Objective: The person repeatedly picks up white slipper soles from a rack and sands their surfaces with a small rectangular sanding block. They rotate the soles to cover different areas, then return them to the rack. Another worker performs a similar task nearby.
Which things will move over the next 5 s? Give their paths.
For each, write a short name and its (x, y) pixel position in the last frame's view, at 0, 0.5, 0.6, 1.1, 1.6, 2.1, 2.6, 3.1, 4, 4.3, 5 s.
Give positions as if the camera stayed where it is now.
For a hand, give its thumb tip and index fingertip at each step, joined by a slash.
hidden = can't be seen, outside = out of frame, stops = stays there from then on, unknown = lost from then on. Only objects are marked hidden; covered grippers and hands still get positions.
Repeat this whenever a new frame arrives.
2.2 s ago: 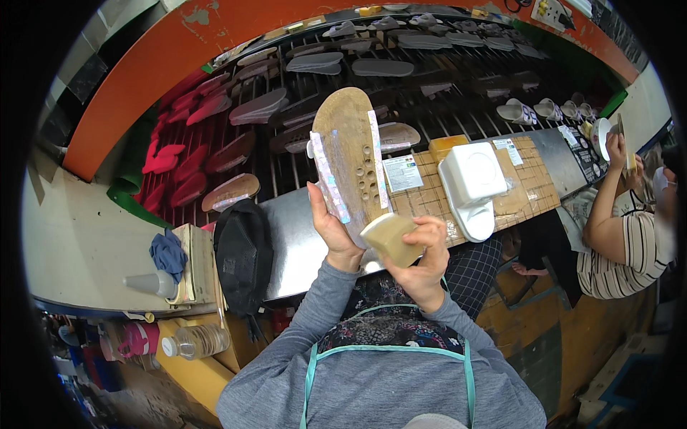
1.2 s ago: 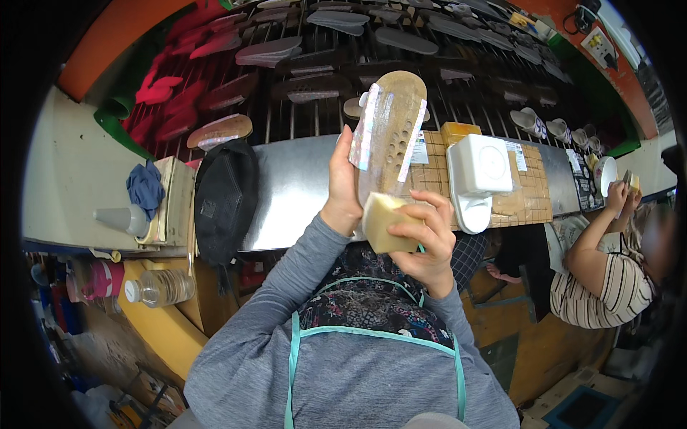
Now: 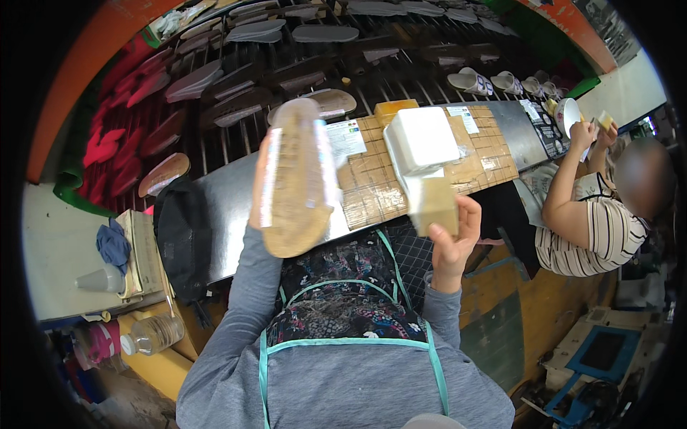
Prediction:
sandal with tan sole and pastel straps: (297, 177) (330, 212) (331, 219) (330, 194) (345, 170) (272, 157) (288, 157) (319, 179) (303, 182) (329, 206) (277, 142)
yellowish rectangular sanding block: (435, 207) (355, 218) (357, 200) (341, 212) (358, 233) (328, 232) (322, 233) (339, 217) (342, 219) (360, 176) (333, 232)
left hand: (265, 140)/(307, 126) (311, 156)/(335, 169) (316, 159)/(339, 175) (308, 146)/(331, 161) (319, 117)/(340, 131) (216, 140)/(247, 129) (241, 124)/(268, 119) (287, 135)/(318, 135) (264, 145)/(300, 140) (308, 152)/(323, 173) (221, 115)/(250, 102)
right hand: (428, 228)/(450, 198) (360, 246)/(367, 220) (359, 223)/(368, 200) (346, 235)/(350, 210) (368, 251)/(364, 227) (331, 253)/(337, 229) (332, 252)/(327, 229) (344, 240)/(341, 214) (337, 234)/(354, 221) (346, 204)/(369, 182) (320, 243)/(343, 225)

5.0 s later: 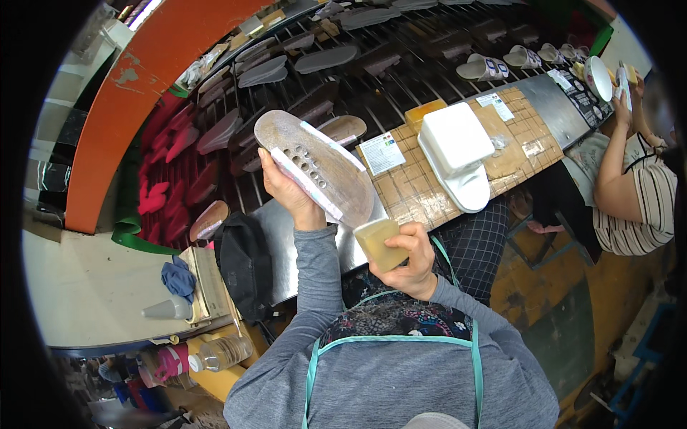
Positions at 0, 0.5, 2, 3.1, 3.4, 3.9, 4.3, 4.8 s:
sandal with tan sole and pastel straps: (317, 168) (404, 215) (384, 77) (388, 87) stops
yellowish rectangular sanding block: (381, 243) (433, 164) (413, 211) (413, 208) (412, 207) (407, 205) (406, 195) (399, 187)
left hand: (258, 154)/(283, 137) (383, 159)/(399, 176) (369, 85)/(368, 87) (396, 92)/(403, 99) (370, 115)/(373, 131) (364, 143)/(369, 161) (369, 130)/(371, 143) (371, 127)/(369, 138)
right hand: (372, 256)/(389, 236) (417, 187)/(452, 165) (421, 224)/(418, 188) (422, 220)/(422, 182) (423, 219)/(422, 182) (414, 216)/(415, 182) (405, 206)/(408, 174) (401, 196)/(403, 166)

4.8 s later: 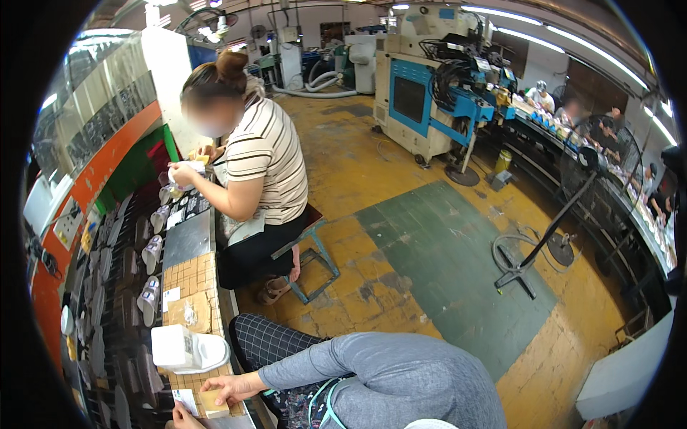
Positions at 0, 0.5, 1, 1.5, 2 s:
left hand: (174, 400)/(184, 406) (146, 415)/(161, 417) outside outside outside
right hand: (218, 403)/(200, 392) (221, 402)/(203, 395) (203, 404)/(190, 401) (209, 401)/(199, 397) (207, 399)/(198, 398)

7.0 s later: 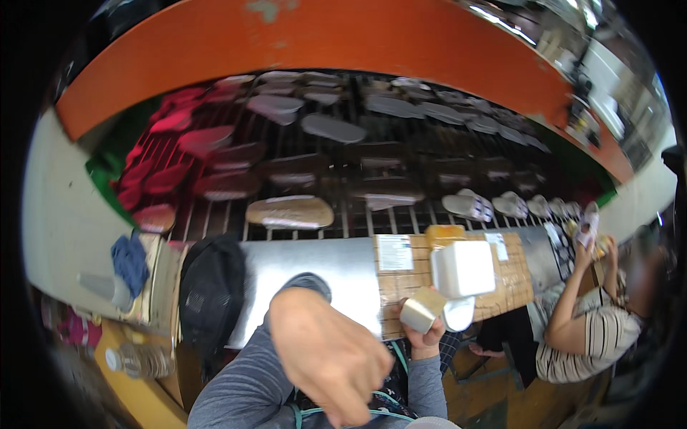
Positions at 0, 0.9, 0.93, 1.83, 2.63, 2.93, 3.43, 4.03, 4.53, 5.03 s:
yellowish rectangular sanding block: (422, 309) (397, 318) (398, 317) (461, 328) (425, 291) (373, 327) (390, 301) (382, 325) (418, 273) (359, 317)
sandal with pastel straps and blue buckles: (468, 206) (469, 209) (470, 208) (376, 290) (387, 306) (371, 295) (364, 315) (391, 286) (389, 294) (327, 235)
left hand: outside/(334, 404) (468, 191)/(463, 204) (466, 187)/(464, 199) (360, 315)/(360, 304) (347, 283)/(387, 280) (327, 287)/(368, 275) (331, 291)/(372, 281) (350, 266)/(388, 267) (349, 266)/(393, 264) (281, 266)/(321, 234)
right hand: (429, 324)/(426, 288) (404, 332)/(404, 297) (405, 332)/(404, 297) (452, 335)/(469, 328) (415, 312)/(439, 303) (374, 338)/(392, 328) (384, 319)/(405, 310) (378, 342)/(393, 333) (410, 300)/(430, 282) (356, 337)/(380, 310)

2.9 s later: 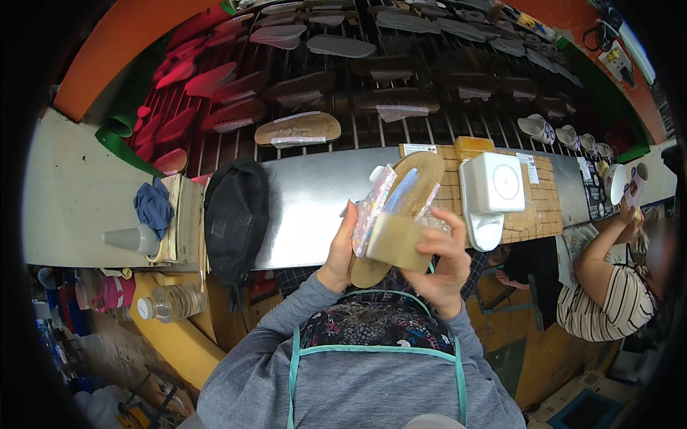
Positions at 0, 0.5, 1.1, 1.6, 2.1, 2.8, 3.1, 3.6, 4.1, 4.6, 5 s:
yellowish rectangular sanding block: (399, 241) (417, 212) (409, 240) (448, 183) (385, 230) (417, 223) (406, 210) (404, 235) (497, 251) (443, 243) (422, 223)
sandal with pastel straps and blue buckles: (397, 204) (389, 227) (419, 196) (416, 203) (345, 138) (365, 153) (367, 150) (394, 147) (397, 155) (411, 201) (396, 225)
left hand: (349, 198)/(394, 186) (353, 204)/(399, 193) (374, 176)/(415, 177) (372, 174)/(420, 173) (298, 178)/(340, 143) (308, 163)/(351, 142) (313, 154)/(353, 137) (340, 144)/(383, 133) (297, 174)/(328, 135) (390, 147)/(417, 156) (385, 170)/(399, 185)
right hand: (400, 255)/(420, 243) (411, 233)/(434, 222) (405, 260)/(421, 249) (439, 213)/(461, 192) (381, 253)/(407, 222) (402, 230)/(432, 220) (397, 234)/(419, 217) (404, 251)/(416, 238) (490, 260)/(505, 250) (441, 270)/(462, 243) (418, 245)/(432, 224)

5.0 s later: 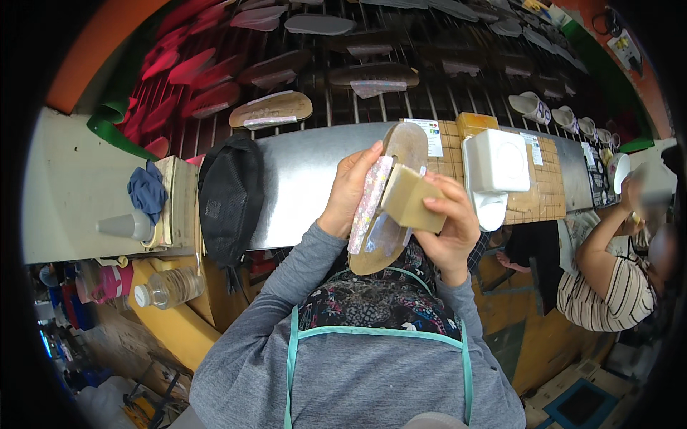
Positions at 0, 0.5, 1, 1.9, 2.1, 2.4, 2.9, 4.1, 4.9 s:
yellowish rectangular sanding block: (413, 199) (413, 191) (402, 237) (383, 218) (392, 204) (404, 216) (420, 230) (452, 174) (426, 202)
sandal with pastel straps and blue buckles: (384, 202) (386, 201) (407, 158) (333, 122) (340, 127) (335, 138) (359, 143) (411, 195) (441, 75)
left hand: (375, 144)/(389, 160) (382, 142)/(399, 160) (396, 103)/(411, 119) (274, 98)/(305, 102) (284, 95)/(313, 101) (290, 92)/(315, 91) (321, 94)/(361, 95) (403, 135)/(416, 153) (427, 69)/(429, 68)
right hand: (409, 223)/(423, 200) (413, 212)/(425, 188) (408, 254)/(412, 238) (383, 238)/(397, 212) (388, 225)/(406, 197) (404, 231)/(403, 209) (412, 248)/(417, 223) (433, 197)/(465, 177) (436, 216)/(432, 184)

